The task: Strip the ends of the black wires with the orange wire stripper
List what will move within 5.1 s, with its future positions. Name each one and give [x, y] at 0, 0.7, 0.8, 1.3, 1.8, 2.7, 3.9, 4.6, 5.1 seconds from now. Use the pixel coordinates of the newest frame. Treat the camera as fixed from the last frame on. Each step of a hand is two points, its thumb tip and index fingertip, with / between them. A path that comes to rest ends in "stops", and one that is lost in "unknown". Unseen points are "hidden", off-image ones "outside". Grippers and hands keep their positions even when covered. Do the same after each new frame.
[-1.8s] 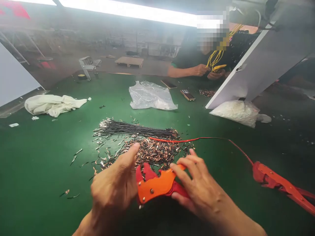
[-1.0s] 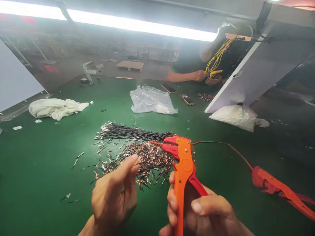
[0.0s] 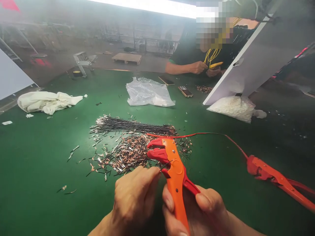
orange wire stripper: [177, 176] [182, 176] [183, 174] [183, 177] [180, 172] [173, 169] [191, 155] [186, 158] [175, 180]
short black wire: [161, 170] [164, 171] [164, 170] [164, 170] hidden hidden [157, 164] [119, 150] [109, 150]
left hand: [155, 177]/[160, 174] [155, 181]/[163, 176] [153, 181]/[162, 175] [158, 185]/[162, 176] [154, 176]/[160, 174] [152, 169]/[155, 177] [150, 165]/[153, 168] [136, 151]/[134, 155] [123, 150]/[125, 154]
right hand: [199, 197]/[171, 207] [200, 189]/[181, 210] [197, 186]/[183, 209] [196, 182]/[182, 214] [185, 167]/[180, 201] [176, 165]/[169, 192] [195, 167]/[177, 159] [193, 194]/[164, 174] [173, 217]/[147, 199]

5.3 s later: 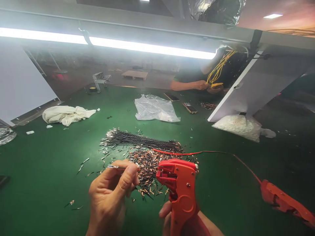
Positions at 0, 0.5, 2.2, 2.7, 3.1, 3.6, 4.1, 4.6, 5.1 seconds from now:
orange wire stripper: [184, 200] [192, 188] [194, 181] [192, 181] [195, 181] [196, 183] [193, 190] [191, 201] [190, 209]
short black wire: [122, 167] [136, 178] hidden hidden hidden [155, 185] [118, 166] [114, 192] [121, 185]
left hand: [134, 168]/[135, 176] [147, 178]/[147, 190] unknown
right hand: outside/[156, 218] [199, 229]/[169, 189] [206, 215]/[177, 189] [203, 211]/[175, 188] [205, 206]/[176, 187] [208, 215]/[175, 190] [208, 228]/[174, 203] outside/[169, 227] outside

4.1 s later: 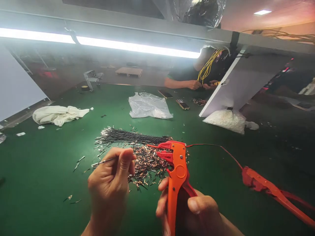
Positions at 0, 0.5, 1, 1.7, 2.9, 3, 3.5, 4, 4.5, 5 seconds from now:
orange wire stripper: [180, 177] [177, 186] [177, 193] [177, 193] [177, 186] [177, 185] [176, 185] [178, 190] stops
short black wire: [111, 160] [109, 183] [114, 176] [119, 176] [117, 171] [120, 170] [133, 170] [145, 169] [146, 170] [144, 169]
left hand: [131, 152]/[133, 166] [127, 167]/[132, 172] [131, 164]/[136, 182] [136, 166]/[137, 186] [131, 160]/[123, 158] [134, 161]/[125, 150] [130, 164]/[144, 163] [134, 165]/[143, 168] [133, 167]/[143, 170] [128, 169]/[140, 169]
right hand: [190, 206]/[163, 189] [193, 233]/[159, 209] outside/[158, 217] [178, 235]/[168, 228] [182, 224]/[175, 221] [182, 222]/[174, 220] [182, 220]/[173, 217] [186, 229]/[173, 225] [187, 229]/[172, 229] [187, 227]/[168, 225]

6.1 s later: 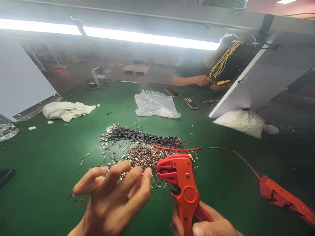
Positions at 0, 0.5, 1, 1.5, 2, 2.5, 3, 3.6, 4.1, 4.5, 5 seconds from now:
orange wire stripper: [188, 195] [189, 193] [180, 189] [179, 184] [181, 186] [178, 184] [176, 186] [175, 187] [176, 189] [184, 178] [191, 172]
short black wire: [154, 173] [153, 171] [151, 167] [151, 168] [152, 168] hidden hidden hidden hidden hidden hidden
left hand: [131, 174]/[148, 177] [134, 175]/[148, 172] [138, 166]/[148, 167] [139, 167]/[148, 168] [137, 168]/[147, 170] [141, 171]/[151, 173] [144, 175]/[152, 178] [144, 174]/[150, 181] [138, 163]/[144, 164] [148, 173]/[155, 171] [151, 175]/[158, 176]
right hand: outside/[181, 233] [197, 230]/outside [183, 214]/[178, 229] [184, 206]/[181, 218] [195, 223]/[173, 217] [190, 213]/[169, 209] [188, 219]/[166, 212] [187, 222]/[165, 213] [190, 233]/[166, 215] [192, 204]/[167, 183] [202, 188]/[176, 172]

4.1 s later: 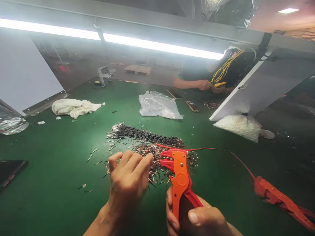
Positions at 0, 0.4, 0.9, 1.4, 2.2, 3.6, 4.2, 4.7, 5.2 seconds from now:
orange wire stripper: [181, 182] [188, 173] [194, 168] [192, 172] [194, 171] [198, 166] [194, 171] [186, 175] [194, 181]
left hand: [147, 158]/[152, 159] [155, 168]/[162, 166] [157, 170]/[164, 171] [158, 168]/[162, 174] [152, 164]/[159, 161] [156, 170]/[163, 170] [171, 185]/[176, 180] [161, 174]/[167, 170] [163, 177]/[171, 175]
right hand: [194, 219]/[172, 204] [195, 195]/[173, 178] [204, 183]/[181, 168] [202, 187]/[176, 174] [205, 193]/[174, 166] [204, 191]/[179, 161] [198, 199]/[179, 169] [188, 182]/[175, 184] [202, 193]/[177, 189]

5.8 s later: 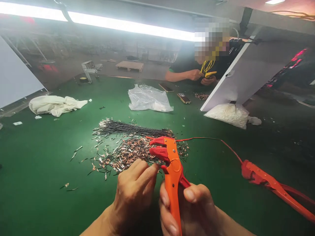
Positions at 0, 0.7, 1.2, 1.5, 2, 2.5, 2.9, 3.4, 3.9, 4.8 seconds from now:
orange wire stripper: [175, 172] [177, 173] [175, 170] [176, 170] [175, 166] [175, 170] [172, 178] [170, 180] [171, 180] [174, 173]
short black wire: [160, 167] [161, 166] hidden hidden hidden [149, 155] [140, 154] [142, 156] [142, 158] [144, 156]
left hand: [151, 171]/[158, 171] [153, 170]/[160, 170] [152, 171]/[158, 167] [150, 169]/[157, 166] [151, 168]/[156, 169] [142, 162]/[146, 158] [131, 157]/[137, 159] [133, 159]/[139, 160] [132, 163]/[138, 163] [137, 159]/[144, 158]
right hand: [185, 191]/[169, 202] [180, 175]/[173, 205] [182, 166]/[174, 202] [183, 165]/[176, 203] [177, 164]/[177, 194] [177, 175]/[161, 193] [175, 197]/[160, 204] [174, 201]/[160, 212] [173, 200]/[163, 212] [174, 188]/[169, 205]

